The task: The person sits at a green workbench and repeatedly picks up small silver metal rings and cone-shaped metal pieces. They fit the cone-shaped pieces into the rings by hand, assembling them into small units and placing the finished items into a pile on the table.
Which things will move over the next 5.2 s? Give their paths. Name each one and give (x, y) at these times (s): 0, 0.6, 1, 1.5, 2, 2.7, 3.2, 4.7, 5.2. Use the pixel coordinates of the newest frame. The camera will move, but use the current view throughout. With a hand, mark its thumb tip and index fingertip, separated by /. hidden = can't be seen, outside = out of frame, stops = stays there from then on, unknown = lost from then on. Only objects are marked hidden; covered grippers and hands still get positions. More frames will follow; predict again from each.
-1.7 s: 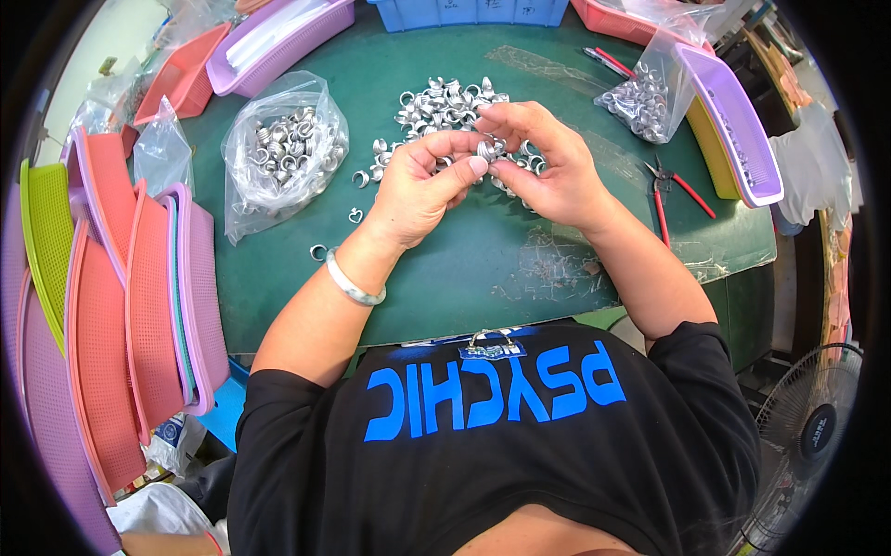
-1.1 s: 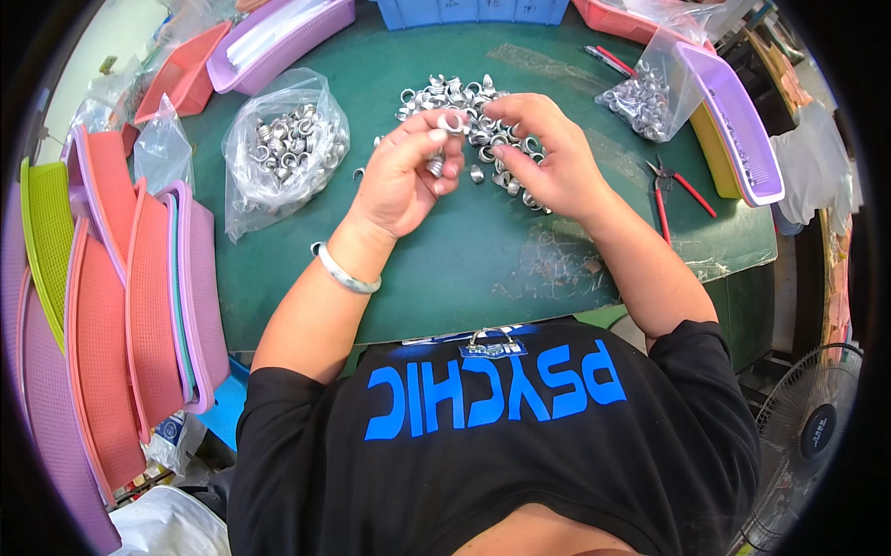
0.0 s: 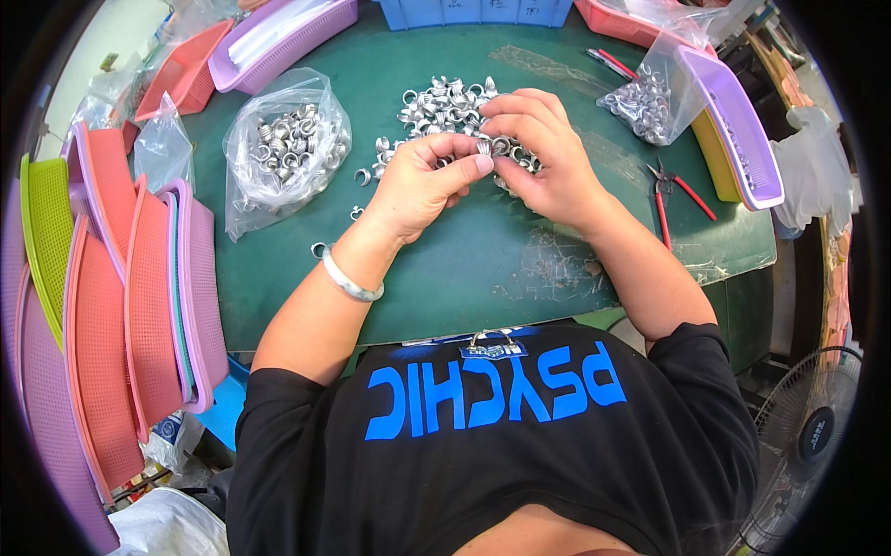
small bunch of silver rings: (437, 166) (444, 164) (446, 167) (439, 163) (445, 174) (454, 191) (404, 141) hidden hidden
left hand: (485, 162)/(486, 153) (487, 166)/(489, 136) (485, 168)/(489, 135) (481, 158)/(482, 134) (476, 159)/(488, 165) (474, 153)/(492, 152) (409, 94)/(430, 95) (445, 151)/(444, 133) (457, 165)/(462, 154)
right hand: (502, 155)/(493, 130) (498, 159)/(488, 121) (498, 160)/(489, 119) (500, 159)/(495, 116) (499, 160)/(495, 117) (502, 162)/(493, 118) (515, 138)/(505, 108) (514, 166)/(499, 155) (524, 169)/(513, 155)

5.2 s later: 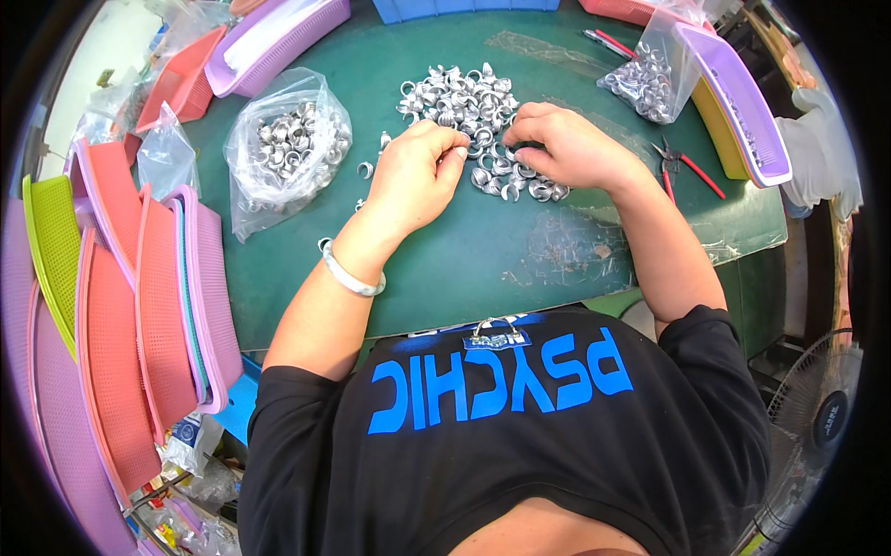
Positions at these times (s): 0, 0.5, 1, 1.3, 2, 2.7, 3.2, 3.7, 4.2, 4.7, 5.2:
ribbed silver ring: hidden hidden (492, 143) (479, 132) (483, 136) (485, 140) (484, 141) (486, 138) (480, 134) stops
left hand: (459, 153)/(463, 141) (465, 156)/(467, 144) (490, 161)/(488, 133) (467, 133)/(482, 136) (481, 152)/(488, 125) (483, 155)/(491, 123) (485, 153)/(489, 125) (485, 156)/(488, 121) (475, 142)/(484, 120) (467, 132)/(478, 124) (459, 129)/(473, 127)
right hand: (527, 154)/(515, 140) (524, 157)/(526, 149) (502, 136)/(498, 141) (499, 136)/(486, 139) (500, 145)/(491, 142) (500, 146)/(488, 138) (500, 148)/(491, 139) (498, 146)/(492, 133) (496, 147)/(489, 131) (498, 141)/(488, 132) (503, 140)/(491, 131)

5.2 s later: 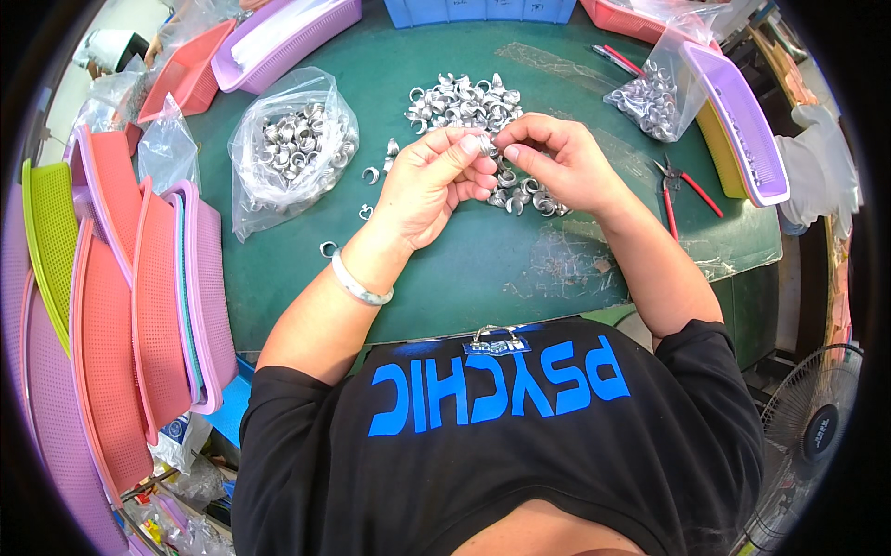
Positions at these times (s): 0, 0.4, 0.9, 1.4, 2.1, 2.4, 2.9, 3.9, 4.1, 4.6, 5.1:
ribbed silver ring: (484, 145) (444, 169) hidden hidden hidden hidden hidden hidden hidden (448, 177) (449, 177)
ribbed silver ring: hidden hidden hidden (493, 156) (485, 156) (489, 154) (498, 153) (495, 155) (493, 153) (455, 148) hidden
left hand: (469, 139)/(482, 139) (448, 137)/(465, 130) (465, 147)/(473, 145) (495, 170)/(489, 166) (475, 162)/(484, 142) (475, 160)/(479, 143) (492, 169)/(498, 172) (493, 164)/(497, 164) (493, 167)/(496, 158) (461, 149)/(471, 132) (462, 147)/(472, 146)
right hand: (510, 152)/(499, 143) (521, 170)/(508, 158) (518, 160)/(514, 151) (509, 158)/(508, 149) (498, 172)/(495, 140) (499, 170)/(497, 126) (504, 167)/(500, 114) (507, 167)/(498, 111) (508, 165)/(499, 110) (516, 152)/(506, 131) (504, 158)/(499, 141)

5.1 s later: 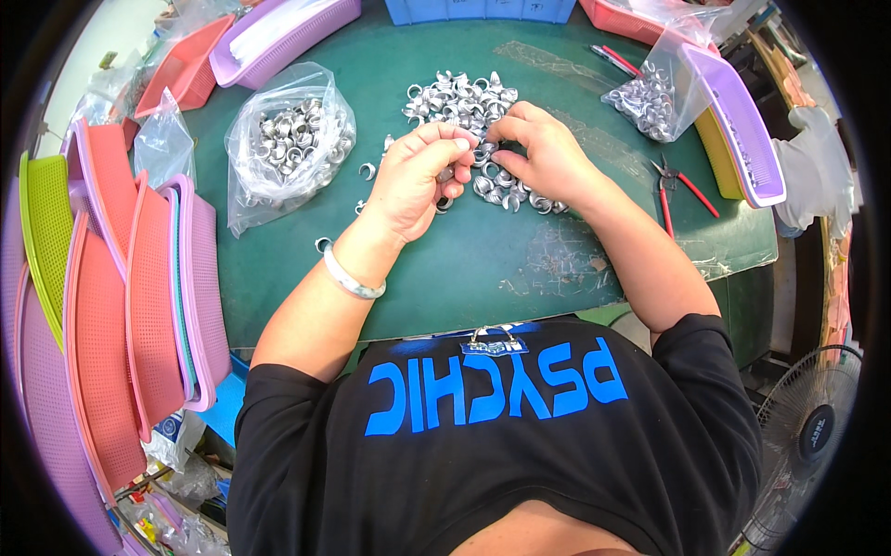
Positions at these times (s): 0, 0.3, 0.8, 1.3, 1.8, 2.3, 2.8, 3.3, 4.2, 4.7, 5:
left hand: (459, 143)/(469, 143) (465, 143)/(471, 145) (483, 148)/(488, 154) (480, 150)/(495, 158) (474, 143)/(484, 165) (469, 136)/(484, 163) (474, 144)/(489, 162) (477, 147)/(485, 157) (486, 157)/(491, 148) (342, 102)/(361, 83) (260, 104)/(268, 90)
right hand: (501, 156)/(496, 139) (505, 147)/(506, 133) (500, 160)/(483, 113) (494, 165)/(486, 105) (495, 162)/(490, 109) (496, 162)/(488, 112) (499, 160)/(489, 112) (500, 159)/(496, 102) (502, 161)/(494, 106) (697, 80)/(704, 63) (766, 123)/(770, 111)

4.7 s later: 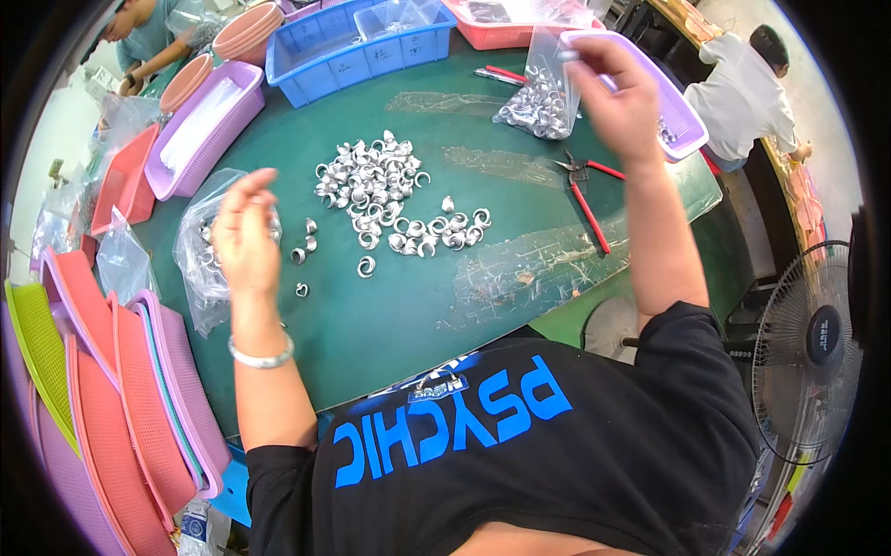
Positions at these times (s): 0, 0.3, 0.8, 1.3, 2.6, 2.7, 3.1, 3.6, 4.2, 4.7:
ribbed silver ring: hidden hidden (430, 176) (399, 185) (399, 204) (399, 205) (397, 207) (397, 206) hidden hidden
left hand: (261, 197)/(273, 176) (198, 209)/(202, 194) (245, 199)/(244, 186) (396, 202)/(390, 195) (396, 221)/(400, 214) (396, 221)/(399, 215) (397, 226)/(397, 215) (394, 223)/(393, 203) (369, 217)/(376, 203) (379, 218)/(387, 210)
right hand: (574, 69)/(577, 49) (668, 78)/(670, 64) (448, 174)/(446, 164) (407, 184)/(407, 177) (405, 219)/(384, 176) (406, 218)/(383, 176) (408, 217)/(380, 175) (412, 202)/(388, 166) (428, 195)/(422, 183) (423, 187)/(410, 176)

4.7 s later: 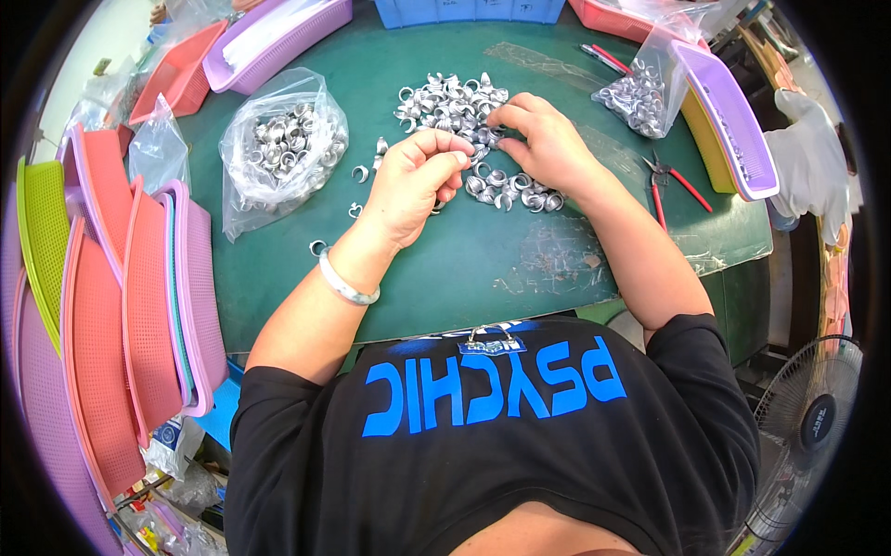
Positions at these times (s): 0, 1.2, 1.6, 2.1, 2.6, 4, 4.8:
left hand: (460, 157)/(470, 151) (477, 153)/(477, 154) (458, 145)/(474, 150) (460, 148)/(473, 154) (472, 150)/(480, 159) (476, 160)/(480, 152) (486, 165)/(482, 142)
right hand: (507, 139)/(497, 124) (498, 148)/(482, 138) (498, 148)/(482, 131) (492, 156)/(485, 119) (493, 162)/(482, 115) (497, 157)/(493, 141) (501, 153)/(490, 123)

